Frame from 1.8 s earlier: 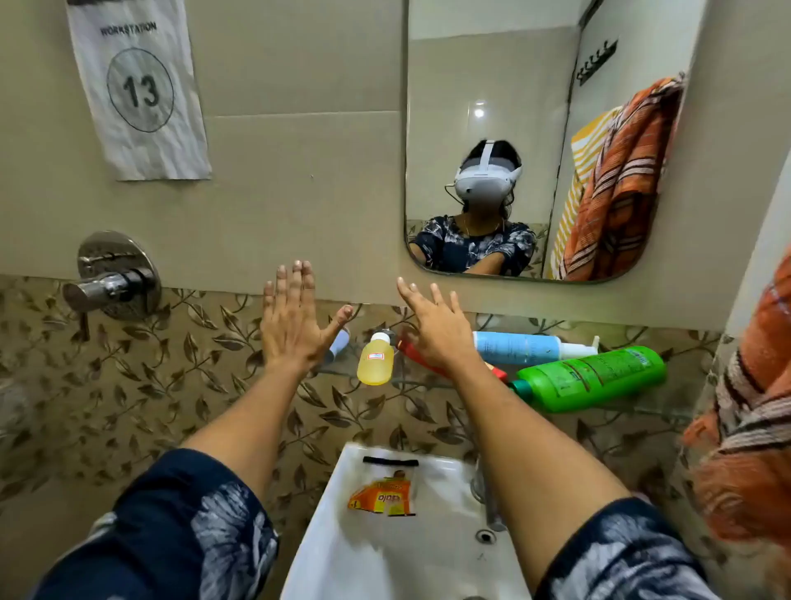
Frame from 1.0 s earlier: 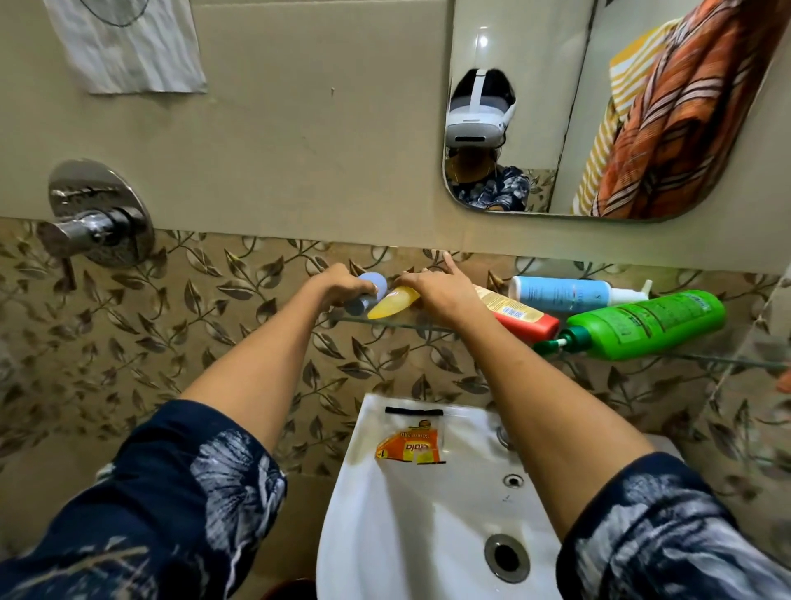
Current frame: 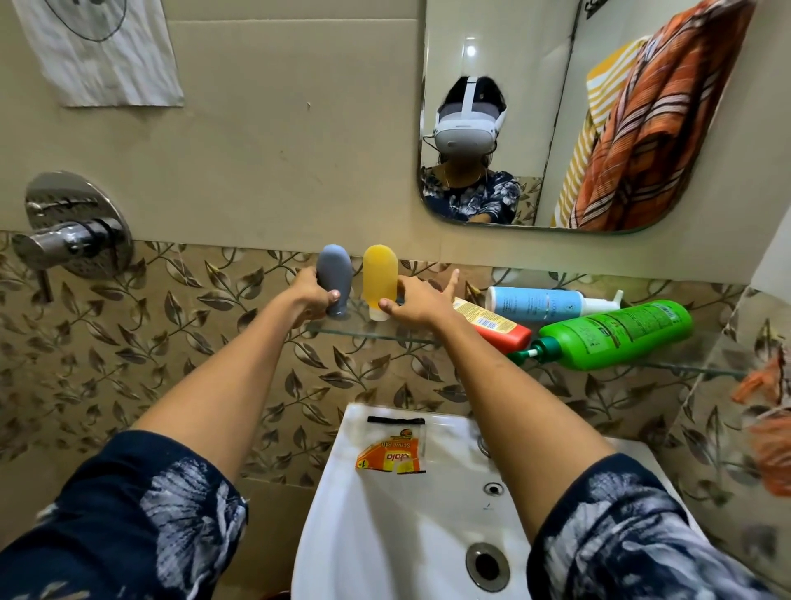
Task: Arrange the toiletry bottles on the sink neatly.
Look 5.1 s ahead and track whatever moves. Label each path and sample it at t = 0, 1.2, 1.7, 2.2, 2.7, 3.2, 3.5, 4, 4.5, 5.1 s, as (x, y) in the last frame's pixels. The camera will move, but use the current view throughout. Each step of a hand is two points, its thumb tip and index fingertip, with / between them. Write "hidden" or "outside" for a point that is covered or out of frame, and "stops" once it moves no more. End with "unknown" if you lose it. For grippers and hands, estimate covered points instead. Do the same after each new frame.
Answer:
red shampoo bottle: (484, 324) (492, 324) (488, 323) (480, 294) (448, 253) (454, 255) stops
light blue pump bottle: (544, 304) (568, 302) (568, 304) (585, 241) (520, 255) (511, 264) stops
left hand: (337, 297)/(327, 280) (476, 338)/(473, 299) (458, 324)/(486, 296) (446, 305)/(465, 275) (426, 272)/(418, 246) (433, 255)/(437, 244) (434, 255)/(439, 244) (431, 257)/(413, 227) (574, 281)/(564, 243) (614, 334)/(595, 314)
right hand: (380, 293)/(393, 288) (498, 276)/(507, 282) (509, 274)/(533, 276) (518, 257)/(578, 259) (488, 290)/(526, 263) (480, 309)/(518, 274) (481, 309)/(516, 274) (496, 306)/(538, 272) (600, 302)/(640, 278) (604, 378)/(617, 306)

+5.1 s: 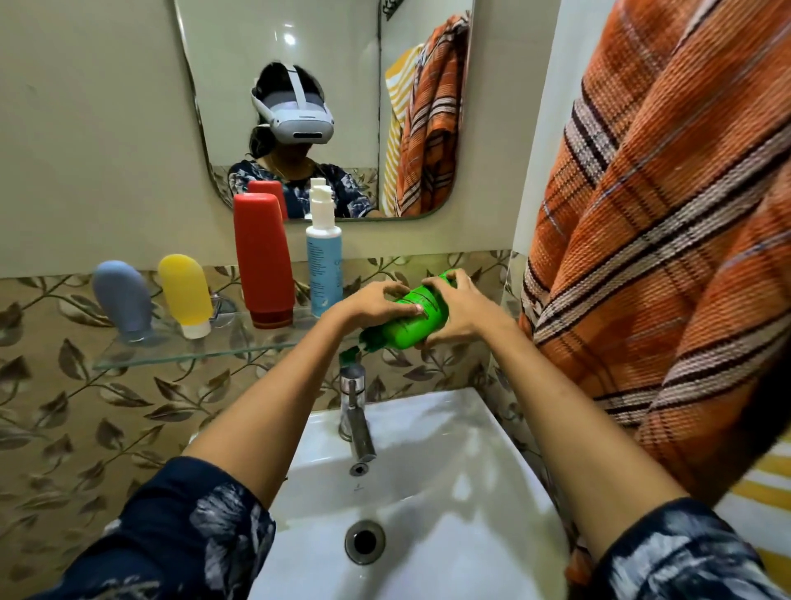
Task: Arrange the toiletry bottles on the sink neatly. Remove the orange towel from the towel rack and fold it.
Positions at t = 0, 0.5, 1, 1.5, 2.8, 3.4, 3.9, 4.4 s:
green pump bottle: (412, 317) (398, 254) (412, 239) (407, 240) (405, 246) stops
orange plaid towel: (667, 254) (667, 254) (667, 254) (667, 254) (667, 254) (722, 191) (721, 239) (719, 291)
left hand: (421, 306)/(409, 291) (367, 241)/(395, 261) (403, 269)/(394, 245) (397, 268)/(387, 251) (495, 186)/(462, 153) (591, 149)/(545, 113) (606, 142)/(551, 103) (700, 119)/(635, 47)
right hand: (421, 345)/(425, 281) (405, 280)/(412, 255) (409, 261)/(415, 245) (412, 261)/(420, 260) (499, 164)/(502, 140) outside unknown

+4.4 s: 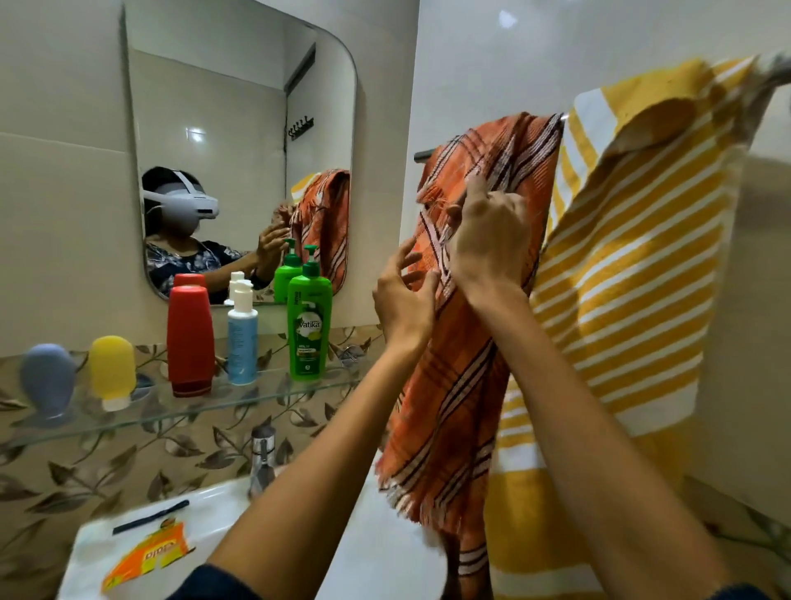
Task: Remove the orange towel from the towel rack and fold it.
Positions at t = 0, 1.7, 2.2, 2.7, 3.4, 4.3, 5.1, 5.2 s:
orange plaid towel: (460, 340) hidden (366, 553) outside outside outside outside outside
right hand: (455, 258)/(457, 247) (445, 393)/(387, 317) outside outside outside outside outside outside

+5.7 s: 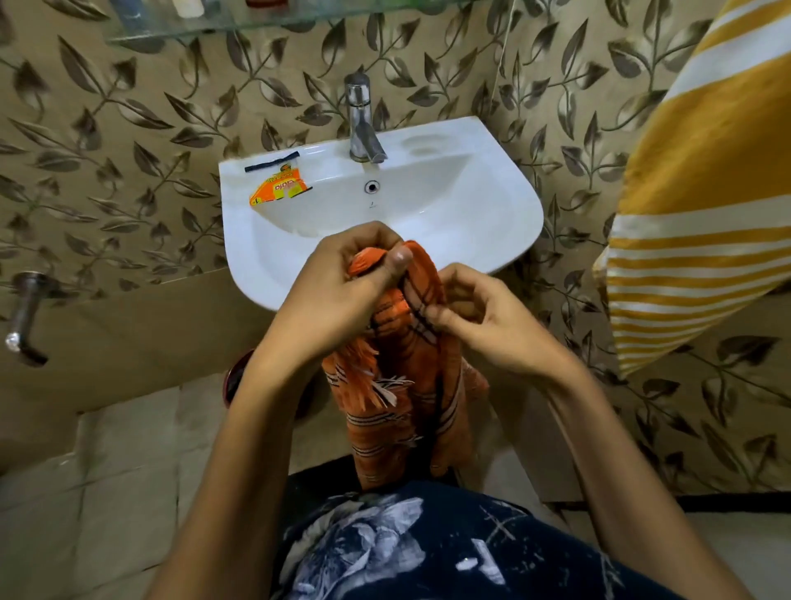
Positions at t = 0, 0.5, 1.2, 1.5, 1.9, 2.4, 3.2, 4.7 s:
orange plaid towel: (402, 371) (392, 375) (392, 396) (381, 369) (384, 364) (401, 363) (400, 354) (403, 381)
left hand: (412, 241)/(412, 264) (374, 239)/(374, 261) (419, 285)/(412, 309) (411, 235)/(407, 264) (406, 223)/(415, 250) (394, 280)/(426, 227) (403, 218)/(403, 238) (424, 287)/(420, 303)
right hand: (424, 310)/(418, 298) (432, 290)/(434, 305) (440, 309)/(420, 285) (425, 322)/(422, 294) (423, 305)/(426, 303) (434, 264)/(440, 300) (462, 309)/(455, 296) (415, 274)/(402, 285)

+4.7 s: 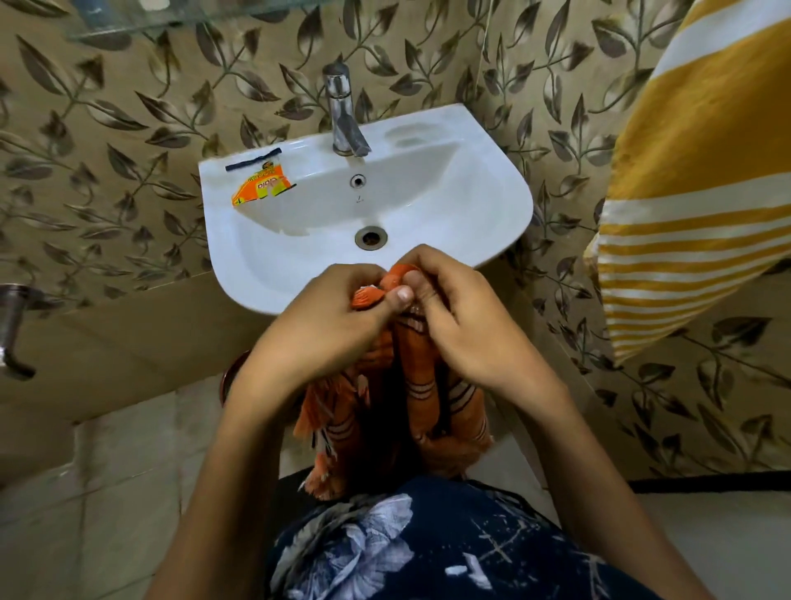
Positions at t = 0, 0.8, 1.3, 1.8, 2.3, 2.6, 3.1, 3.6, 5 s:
orange plaid towel: (393, 384) (383, 365) (414, 374) (403, 341) (406, 353) (399, 341) (413, 359) (396, 341) (398, 368)
left hand: (411, 286)/(408, 301) (384, 258)/(366, 185) (429, 284)/(426, 298) (393, 238)/(377, 266) (434, 276)/(427, 285) (397, 228)/(393, 257) (434, 287)/(434, 251) (364, 242)/(380, 254) (373, 269)/(390, 278)
right hand: (401, 272)/(388, 285) (426, 274)/(414, 285) (402, 260)/(412, 263) (478, 305)/(457, 281) (431, 265)/(415, 252) (455, 282)/(446, 261) (419, 262)/(415, 264) (459, 282)/(459, 293) (399, 307)/(369, 292)

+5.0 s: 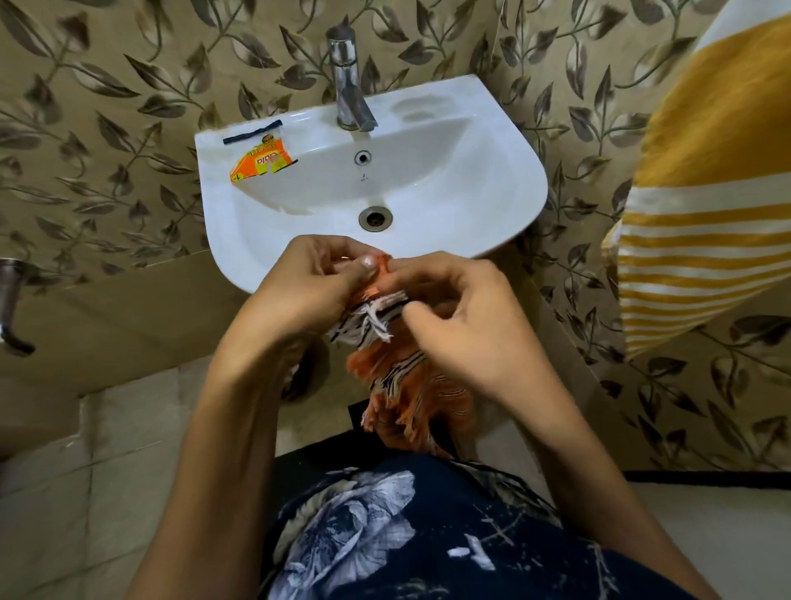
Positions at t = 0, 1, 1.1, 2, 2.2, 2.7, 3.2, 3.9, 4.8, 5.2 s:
orange plaid towel: (402, 365) (348, 342) (345, 336) (333, 298) (337, 303) (345, 300) (336, 312) (354, 361) (388, 345) (377, 340)
left hand: (377, 258)/(396, 268) (228, 246)/(299, 226) (242, 228)/(296, 207) (278, 180)/(326, 170) (273, 176)/(327, 167) (267, 176)/(332, 151) (230, 218)/(295, 190) (395, 279)/(373, 263) (276, 297)/(339, 311) (289, 266)/(304, 255)
right hand: (405, 301)/(372, 284) (372, 300)/(406, 296) (368, 305)/(395, 298) (346, 308)/(342, 292) (374, 285)/(362, 267) (403, 277)/(395, 238) (386, 299)/(383, 287) (348, 265)/(377, 234) (433, 273)/(398, 280) (443, 289)/(392, 293)

